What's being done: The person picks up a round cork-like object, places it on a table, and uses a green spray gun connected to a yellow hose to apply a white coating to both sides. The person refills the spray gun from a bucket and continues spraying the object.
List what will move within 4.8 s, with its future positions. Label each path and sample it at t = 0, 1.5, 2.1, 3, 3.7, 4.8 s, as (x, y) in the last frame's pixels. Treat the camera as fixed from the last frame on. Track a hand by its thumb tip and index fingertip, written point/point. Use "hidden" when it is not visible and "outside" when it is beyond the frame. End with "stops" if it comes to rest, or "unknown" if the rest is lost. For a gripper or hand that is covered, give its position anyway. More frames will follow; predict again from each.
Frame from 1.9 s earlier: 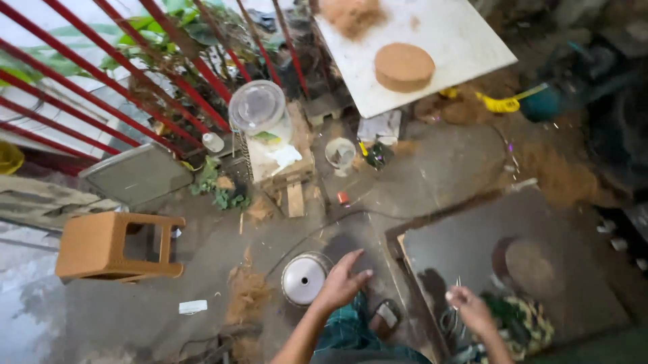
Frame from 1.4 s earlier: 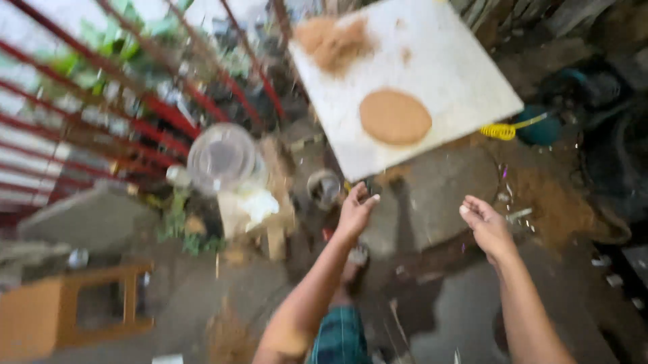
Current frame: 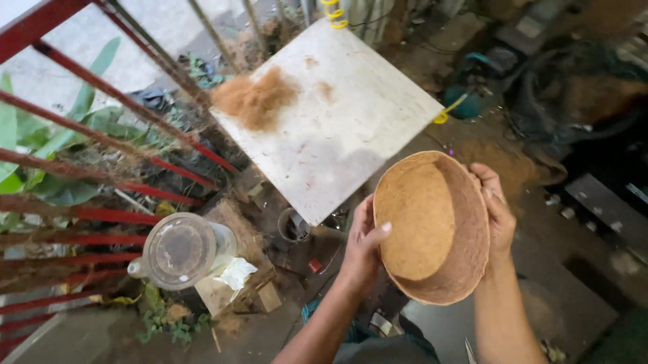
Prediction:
round brown coir fiber bowl: (431, 227) (508, 303) (514, 252) (530, 238) (528, 246) (553, 279)
left hand: (389, 229)/(377, 192) (460, 305)/(481, 284) (448, 282)/(476, 277) (430, 275)/(487, 271) (429, 285)/(482, 269) (499, 320)/(482, 269)
right hand: (487, 187)/(475, 165) (517, 303)/(516, 305) (506, 357)/(504, 348) outside/(500, 362) outside outside/(626, 307)

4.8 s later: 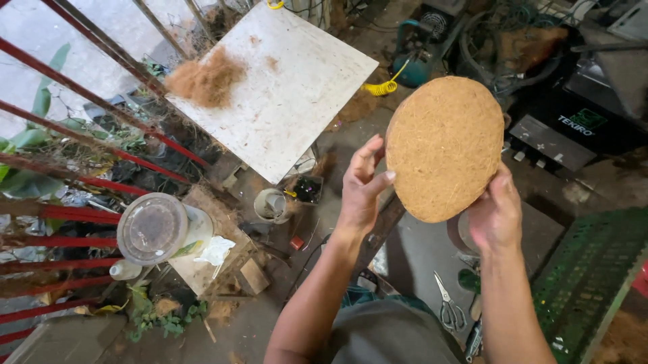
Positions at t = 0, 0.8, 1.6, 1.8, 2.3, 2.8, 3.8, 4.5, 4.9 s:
round brown coir fiber bowl: (444, 149) (417, 148) (396, 153) (382, 155) (332, 113) (309, 83) (327, 49) (279, 58) (277, 58)
left hand: (396, 178)/(380, 143) (379, 170)/(365, 137) (362, 180)/(341, 147) (348, 187)/(323, 151) (284, 130)/(278, 109) (272, 99)/(248, 65) (318, 61)/(303, 75) (273, 72)/(265, 83) (262, 57)/(248, 73)
right hand: (505, 170)/(489, 147) (466, 163)/(467, 142) (440, 163)/(443, 144) (420, 173)/(423, 146) (362, 109)/(364, 80) (329, 59)/(327, 29) (336, 26)/(331, 32) outside outside

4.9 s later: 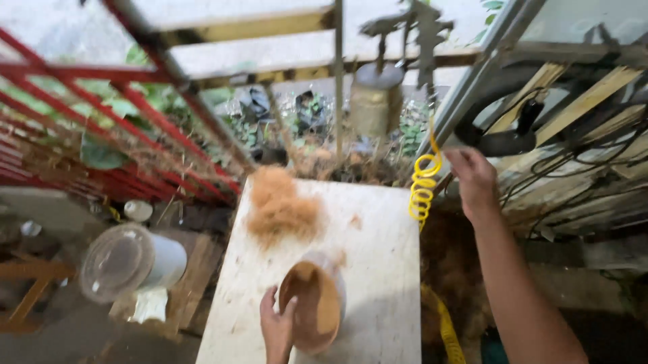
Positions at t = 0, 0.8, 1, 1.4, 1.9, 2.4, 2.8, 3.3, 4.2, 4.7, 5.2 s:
green spray gun with metal cup: hidden hidden hidden hidden hidden outside outside outside (624, 215) (565, 227) outside
yellow coiled air hose: (423, 192) (422, 217) (421, 214) (418, 210) (443, 232) (506, 325) (545, 329) (486, 333) (628, 320) outside outside
left hand: (296, 294)/(277, 282) (461, 37)/outside (460, 41)/outside (453, 47)/outside (454, 52)/outside (554, 91)/(543, 52) outside outside outside/(636, 249) outside/(598, 270) outside
right hand: (450, 151)/(448, 148) (442, 113)/(434, 101) (443, 111)/(428, 110) (443, 107)/(433, 108) (489, 157)/(478, 151) outside outside (604, 347)/(594, 355) outside (555, 363)/(527, 328) outside

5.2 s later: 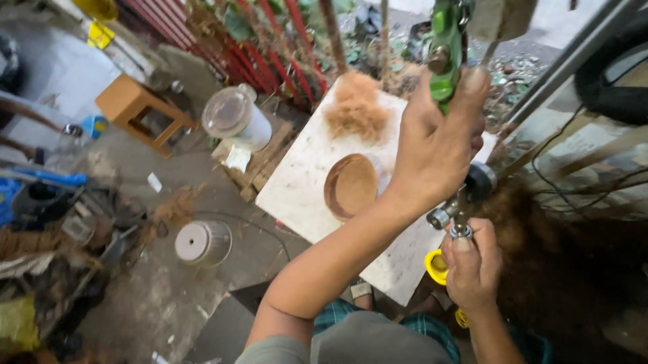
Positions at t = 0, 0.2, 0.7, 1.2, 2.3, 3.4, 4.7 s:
green spray gun with metal cup: (448, 56) (428, 69) (440, 81) (430, 165) (438, 217) (385, 214) (440, 234)
yellow coiled air hose: (437, 266) (429, 266) (428, 279) (434, 297) stops
left hand: (482, 75)/(471, 98) (453, 89)/(451, 111) (471, 115)/(467, 145) (438, 203)/(426, 202) (441, 240)/(433, 231) (376, 252)/(370, 243) (422, 202)/(423, 185)
right hand: (461, 240)/(451, 235) (443, 236)/(441, 240) (464, 257)/(450, 273) (535, 236)/(579, 161) (508, 201)/(463, 155) (413, 262)/(415, 208) (431, 254)/(438, 257)

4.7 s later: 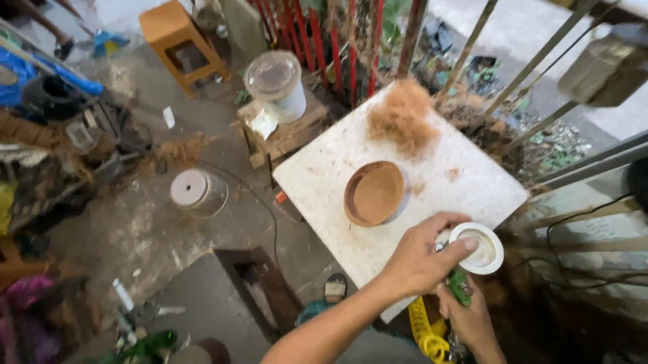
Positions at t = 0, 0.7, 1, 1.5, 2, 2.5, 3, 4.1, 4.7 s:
round brown coir fiber bowl: (374, 193) (372, 193) (376, 194) (363, 194) (375, 186) (379, 187) (384, 189) (393, 205) (390, 203)
green spray gun with metal cup: (462, 273) (440, 261) (447, 263) (423, 252) (395, 232) (404, 229) (421, 222) (430, 221) (412, 231)
left hand: (471, 239)/(470, 221) (353, 208)/(351, 209) (360, 208)/(348, 209) (343, 205)/(323, 189) (349, 204)/(324, 180) (352, 202)/(330, 179) (351, 202)/(332, 183) (359, 209)/(354, 198) (359, 208)/(353, 197)
right hand: (438, 287)/(444, 292) (423, 268)/(419, 266) (429, 271)/(423, 267) (408, 262)/(408, 259) (379, 241)/(383, 247) (389, 245)/(395, 252) (407, 236)/(412, 251) (414, 232)/(419, 252) (397, 245)/(406, 260)

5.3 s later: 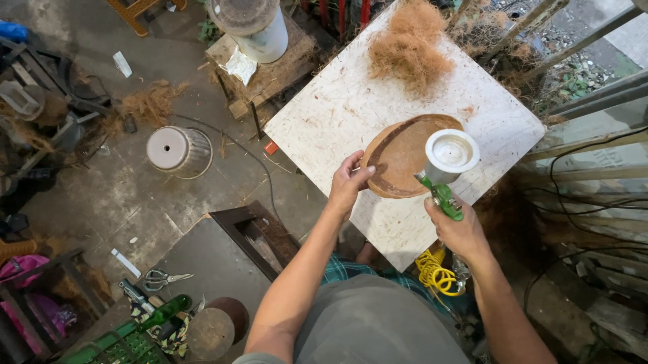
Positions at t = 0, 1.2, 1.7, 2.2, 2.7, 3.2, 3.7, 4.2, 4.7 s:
round brown coir fiber bowl: (408, 156) (401, 160) (398, 160) (393, 161) (364, 145) (357, 153) (375, 147) stops
green spray gun with metal cup: (442, 187) (465, 185) (464, 187) (450, 196) (485, 220) (506, 234) (584, 281) (563, 272) (566, 276)
left hand: (374, 168)/(362, 153) (366, 175)/(351, 151) (371, 181)/(354, 149) (369, 180)/(349, 149) (342, 173)/(327, 169) (344, 183)/(330, 177) (518, 266)/(542, 247) (508, 260)/(526, 250) (503, 262)/(508, 239)
right hand: (427, 201)/(434, 221) (454, 197)/(457, 227) (452, 201)/(456, 225) (436, 212)/(444, 234) (456, 230)/(443, 221) (476, 245)/(456, 225) (530, 296)/(512, 281) (507, 272)/(492, 278) (506, 289)/(509, 287)

